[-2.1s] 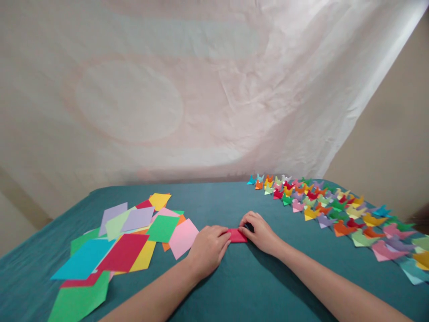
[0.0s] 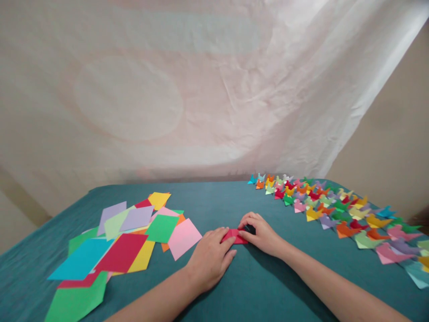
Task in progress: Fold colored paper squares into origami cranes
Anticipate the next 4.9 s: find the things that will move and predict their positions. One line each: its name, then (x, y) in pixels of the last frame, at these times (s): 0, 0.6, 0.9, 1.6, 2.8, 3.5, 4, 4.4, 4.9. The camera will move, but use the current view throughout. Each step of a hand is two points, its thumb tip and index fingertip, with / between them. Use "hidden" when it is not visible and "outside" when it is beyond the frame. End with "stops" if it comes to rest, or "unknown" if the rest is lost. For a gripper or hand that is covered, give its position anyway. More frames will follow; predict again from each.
left hand: (235, 253)/(237, 240) (234, 249)/(236, 237) (231, 249)/(236, 237) (235, 256)/(235, 237) (234, 257)/(236, 237) (234, 257)/(236, 238) (235, 258)/(239, 241) (234, 258)/(239, 242) (228, 256)/(228, 245)
right hand: (241, 232)/(239, 230) (241, 232)/(241, 230) (241, 233)/(241, 231) (242, 232)/(240, 230) (245, 247)/(240, 247) (252, 248)/(252, 251) (255, 252)/(248, 251) stops

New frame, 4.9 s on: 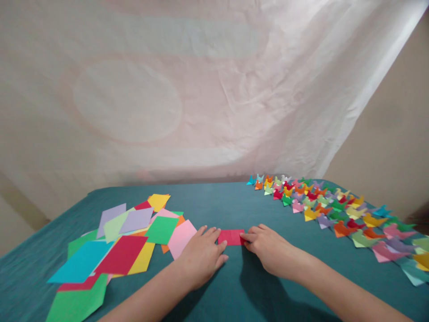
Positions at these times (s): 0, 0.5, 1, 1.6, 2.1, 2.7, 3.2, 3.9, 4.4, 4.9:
red folded origami paper: (231, 237) (230, 238) (230, 238) (230, 238) (231, 237) (248, 238) (242, 252) stops
left hand: (228, 257)/(227, 246) (224, 256)/(220, 249) (223, 257)/(218, 251) (223, 258)/(217, 250) (217, 238)/(220, 236) (244, 244)/(241, 236) (239, 241)/(242, 237) (239, 239)/(244, 238) (241, 245)/(243, 237) (239, 243)/(242, 237)
right hand: (256, 252)/(249, 252) (256, 252)/(248, 252) (257, 252)/(248, 252) (255, 237)/(241, 242) (236, 241)/(236, 233) (250, 240)/(249, 249) (256, 244)/(253, 234) (254, 252)/(252, 239) (252, 255)/(249, 248) (251, 256)/(247, 247)

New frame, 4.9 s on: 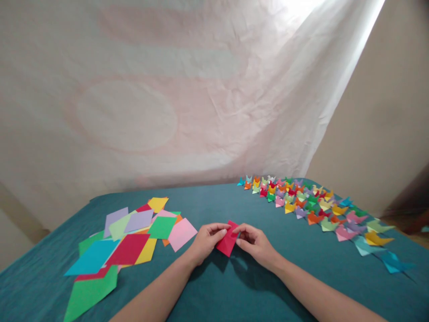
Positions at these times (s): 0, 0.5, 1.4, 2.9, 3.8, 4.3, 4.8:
red folded origami paper: (228, 240) (228, 240) (226, 238) (232, 232) (232, 229) (231, 228) (231, 225)
left hand: (228, 231)/(231, 228) (228, 232)/(231, 228) (229, 231)/(232, 228) (231, 233)/(232, 238) (233, 237)/(235, 233) (232, 237)/(234, 234) (226, 225)/(231, 237)
right hand: (237, 241)/(234, 235) (237, 241)/(234, 236) (238, 236)/(234, 235) (240, 230)/(242, 239) (239, 231)/(240, 238) (235, 239)/(237, 245) (236, 234)/(232, 237)

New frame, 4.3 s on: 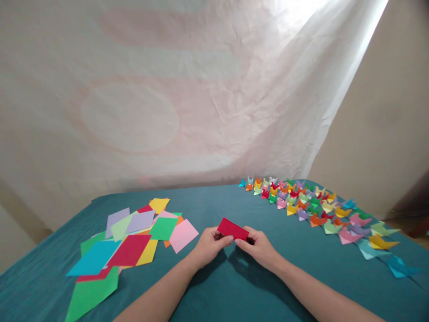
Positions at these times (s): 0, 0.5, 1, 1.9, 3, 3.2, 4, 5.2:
red folded origami paper: (233, 230) (233, 227) (232, 227) (234, 239) (233, 235) (233, 235) (232, 236) (235, 239)
left hand: (234, 239)/(236, 236) (228, 227)/(232, 239) (222, 223)/(230, 236) (226, 227)/(231, 243) (231, 234)/(233, 226) (230, 233)/(232, 226) (230, 230)/(232, 226) (232, 238)/(235, 236)
right hand: (237, 241)/(238, 247) (238, 236)/(234, 239) (237, 237)/(237, 243) (241, 233)/(241, 229) (239, 236)/(239, 235) (241, 237)/(239, 225) (241, 236)/(241, 227) (239, 236)/(237, 232)

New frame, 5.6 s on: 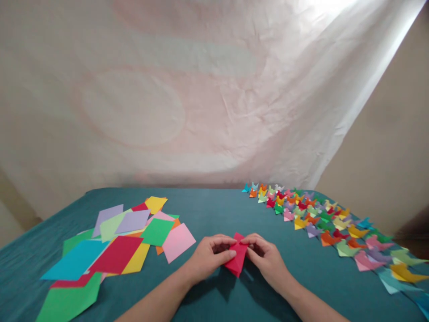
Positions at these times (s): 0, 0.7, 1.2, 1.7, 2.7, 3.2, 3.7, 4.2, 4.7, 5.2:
left hand: (236, 255)/(239, 246) (238, 261)/(240, 250) (237, 255)/(239, 253) (233, 246)/(234, 250) (233, 248)/(233, 245) (235, 247)/(234, 251) (235, 249)/(234, 255) (237, 251)/(236, 257) stops
right hand: (244, 248)/(241, 247) (245, 252)/(240, 252) (244, 254)/(239, 254) (244, 253)/(241, 256) (240, 254)/(239, 260) stops

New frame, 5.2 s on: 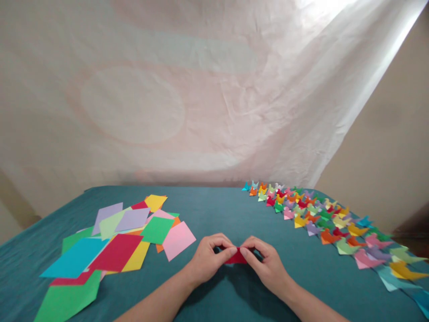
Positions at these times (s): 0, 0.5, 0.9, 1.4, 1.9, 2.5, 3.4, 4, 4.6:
red folded origami paper: (237, 257) (237, 257) (235, 252) (233, 249) (230, 236) (232, 233) (233, 238) (234, 243) (227, 248)
left hand: (236, 249)/(237, 257) (237, 250)/(237, 258) (235, 247)/(235, 254) (232, 242)/(232, 250) (221, 229)/(227, 227) (228, 241)/(232, 226) (234, 247)/(234, 229) (225, 251)/(235, 232) (222, 244)/(231, 237)
right hand: (244, 250)/(243, 257) (244, 251)/(242, 259) (239, 254)/(241, 264) (238, 250)/(239, 257) (236, 234)/(238, 244) (239, 233)/(238, 240) (242, 230)/(240, 239) (241, 231)/(241, 242) (235, 242)/(238, 254)

